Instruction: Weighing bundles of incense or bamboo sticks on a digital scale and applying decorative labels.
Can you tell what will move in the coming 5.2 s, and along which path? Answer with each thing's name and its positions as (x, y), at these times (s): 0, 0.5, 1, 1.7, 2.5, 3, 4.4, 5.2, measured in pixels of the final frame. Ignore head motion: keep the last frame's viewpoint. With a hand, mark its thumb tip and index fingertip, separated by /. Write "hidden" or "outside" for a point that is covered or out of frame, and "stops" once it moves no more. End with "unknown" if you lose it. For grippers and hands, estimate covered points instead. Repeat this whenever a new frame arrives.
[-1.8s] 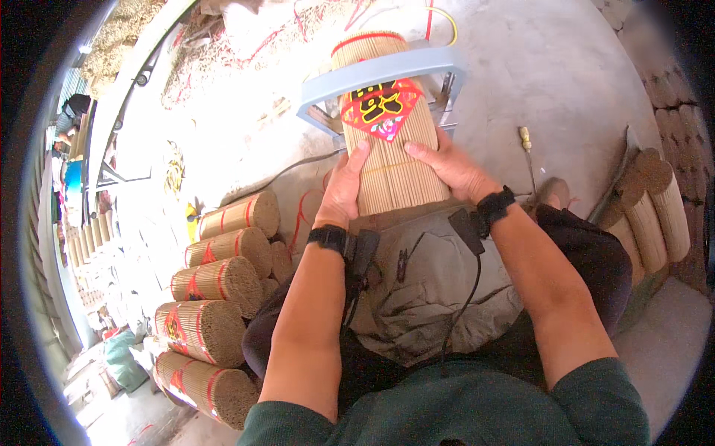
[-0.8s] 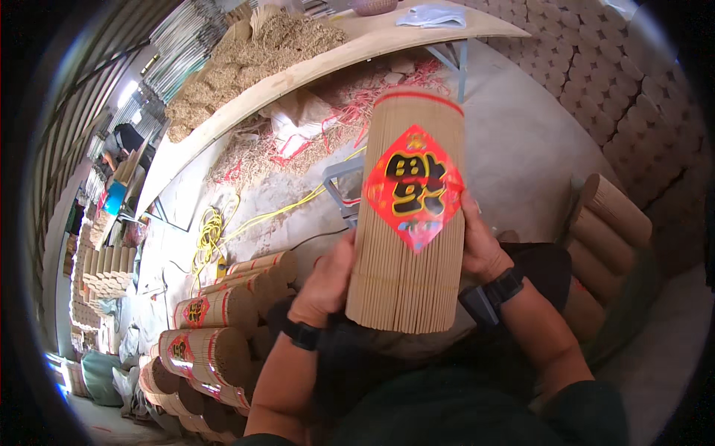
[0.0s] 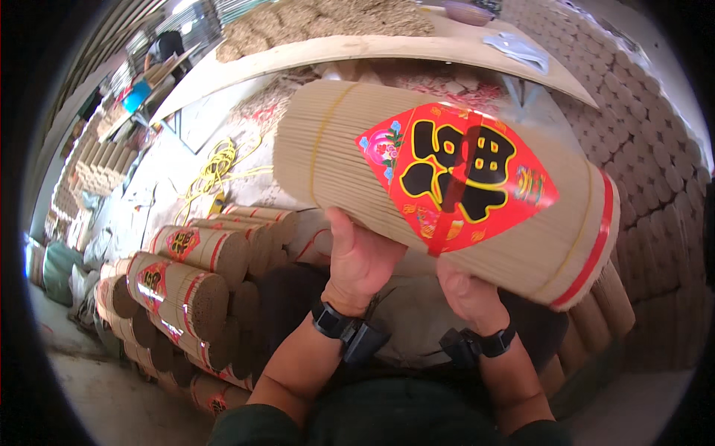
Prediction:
red-banded incense stick bundle with red diamond label: (447, 187) (401, 234) (404, 247) (401, 228) (401, 231) (402, 231) (402, 230) (382, 254)
left hand: (322, 211)/(379, 168) (351, 191)/(382, 193) (393, 216)/(396, 219) (390, 197)/(392, 205) (392, 197)/(397, 208) (390, 197)/(394, 210) (389, 198)/(393, 208) (351, 201)/(393, 202)
right hand: (453, 288)/(444, 229) (463, 215)/(430, 212) (421, 233)/(416, 234) (416, 209)/(412, 217) (415, 212)/(409, 218) (414, 212)/(408, 217) (411, 212)/(406, 217) (476, 243)/(453, 219)

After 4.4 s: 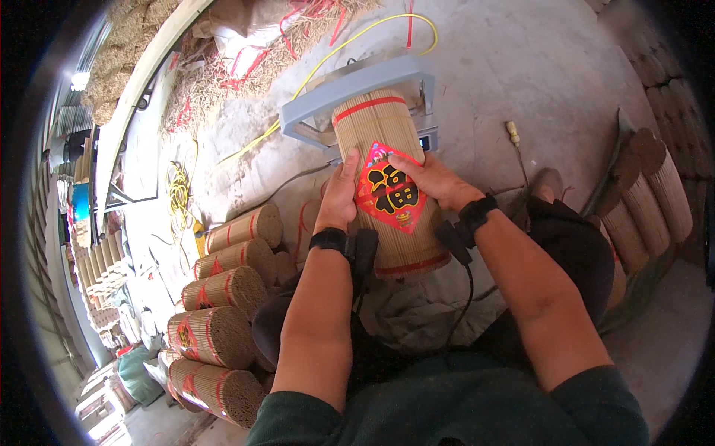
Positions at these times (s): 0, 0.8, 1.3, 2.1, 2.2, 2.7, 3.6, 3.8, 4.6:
red-banded incense stick bundle with red diamond label: (391, 184) (365, 308) (351, 420) (335, 375) (332, 372) (304, 387) (289, 391) (255, 416) outside
left hand: (352, 150)/(367, 152) (271, 286)/(341, 224) (289, 438)/(333, 388) (229, 365)/(278, 293) (232, 357)/(279, 286) (213, 351)/(259, 281) (198, 412)/(182, 370) (193, 423)/(167, 386) outside/(186, 441)
right hand: (391, 160)/(389, 161) outside/(448, 402) outside/(437, 385) outside/(400, 370) outside/(390, 393) outside outside outside unknown

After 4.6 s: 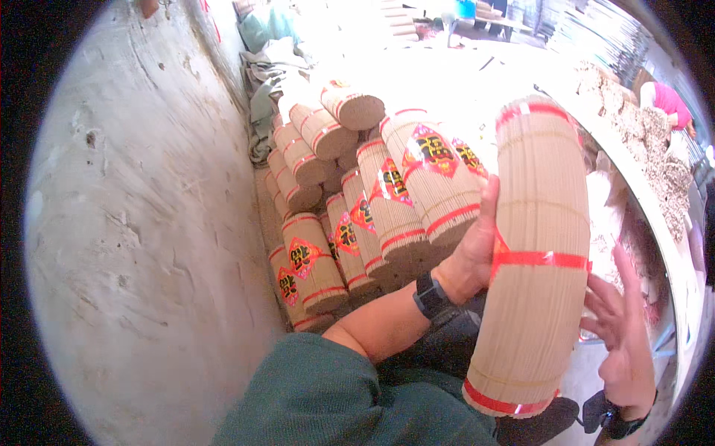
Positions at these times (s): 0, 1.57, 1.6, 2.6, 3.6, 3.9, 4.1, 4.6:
red-banded incense stick bundle with red diamond label: (536, 259) (348, 189) (343, 193) (325, 247) (332, 248) (332, 248) hidden hidden
left hand: (491, 174)/(551, 193) (309, 201)/(338, 190) (302, 202)/(328, 191) (304, 253)/(305, 251) (615, 273)/(621, 272) (642, 344)/(639, 347) (638, 341)/(633, 351) (640, 376)/(630, 388)
right hand: (622, 361)/(623, 251) (534, 290)/(525, 245) (535, 292)/(526, 250) (519, 290)/(507, 279) (610, 423)/(606, 397) outside/(613, 444) outside outside

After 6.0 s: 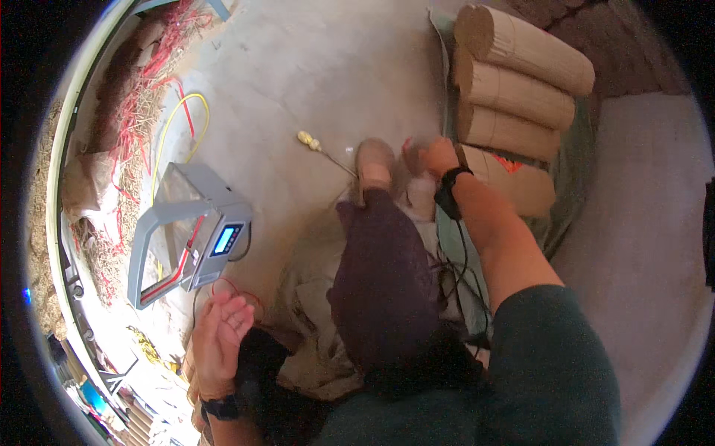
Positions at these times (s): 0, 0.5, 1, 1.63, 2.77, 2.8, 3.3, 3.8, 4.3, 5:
left hand: (211, 305)/(224, 294) (226, 311)/(239, 305) (242, 292)/(253, 287) (242, 294)/(253, 290) (223, 314)/(233, 304) (222, 313)/(232, 303) (223, 296)/(231, 291) (200, 319)/(215, 301) (185, 361)/(202, 348) (227, 394)/(220, 364)
right hand: (419, 152)/(432, 147) (440, 138)/(449, 132) (446, 127)/(449, 129) (450, 138)/(454, 141) (377, 109)/(380, 101) (378, 105)/(381, 97) (395, 101)/(398, 103) (395, 98)/(400, 100) (209, 141)/(218, 136) (372, 154)/(377, 148)

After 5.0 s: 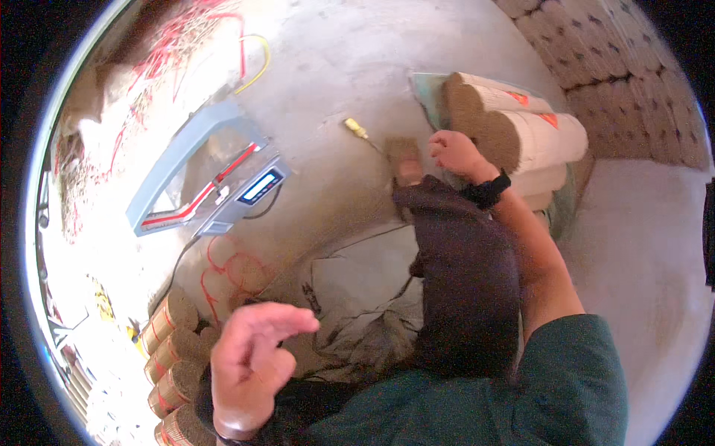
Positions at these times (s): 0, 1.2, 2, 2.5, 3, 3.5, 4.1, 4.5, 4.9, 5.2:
incense stick bundle with red diamond label: (534, 140) (542, 142) (559, 185) (587, 221) (471, 408) (268, 382) outside (300, 411) outside outside
left hand: (284, 353)/(289, 309) (533, 111)/(513, 103) (561, 181)/(551, 162) (658, 285)/(633, 224) outside/(431, 332) (202, 406)/(235, 339) (210, 421)/(234, 370) (221, 428)/(259, 370) (223, 438)/(259, 361) outside/(249, 385)
right hand: (430, 150)/(432, 147) (537, 168)/(527, 167) (569, 201)/(550, 179) (609, 242)/(596, 215) (622, 298)/(518, 343) outside/(179, 312) outside unknown

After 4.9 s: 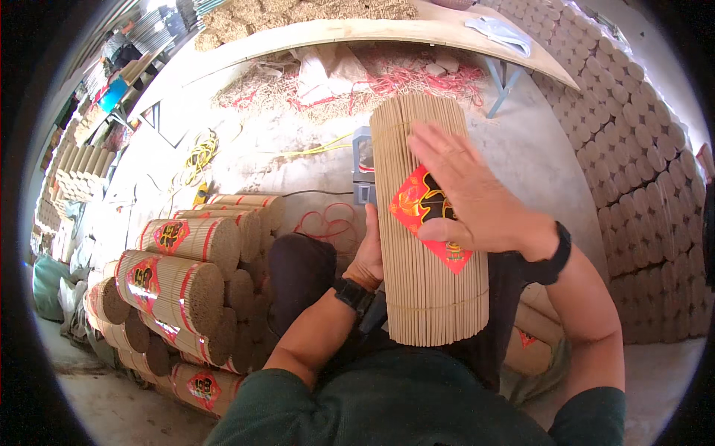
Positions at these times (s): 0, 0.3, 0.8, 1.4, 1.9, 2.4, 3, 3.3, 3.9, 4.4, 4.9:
incense stick bundle with red diamond label: (430, 221) (423, 219) (417, 220) (417, 219) (413, 222) (408, 230) (406, 232) (405, 226) (407, 234) (460, 218) (471, 213)
left hand: (360, 197)/(423, 195) (350, 197)/(418, 190) (342, 200)/(415, 189) (346, 199)/(410, 191) (346, 207)/(401, 205) (381, 199)/(395, 206) (388, 208)/(391, 210) (384, 200)/(394, 206) (400, 213)/(402, 212) (450, 230)/(448, 193) (447, 239)/(448, 200)
right hand: (418, 240)/(414, 142) (423, 243)/(418, 141) (429, 247)/(422, 148) (425, 251)/(411, 149) (473, 181)/(438, 185) (440, 209)/(423, 209) (434, 210)/(414, 216) (430, 203)/(411, 212) (427, 222)/(414, 222) (474, 232)/(465, 211) (469, 246)/(471, 221)

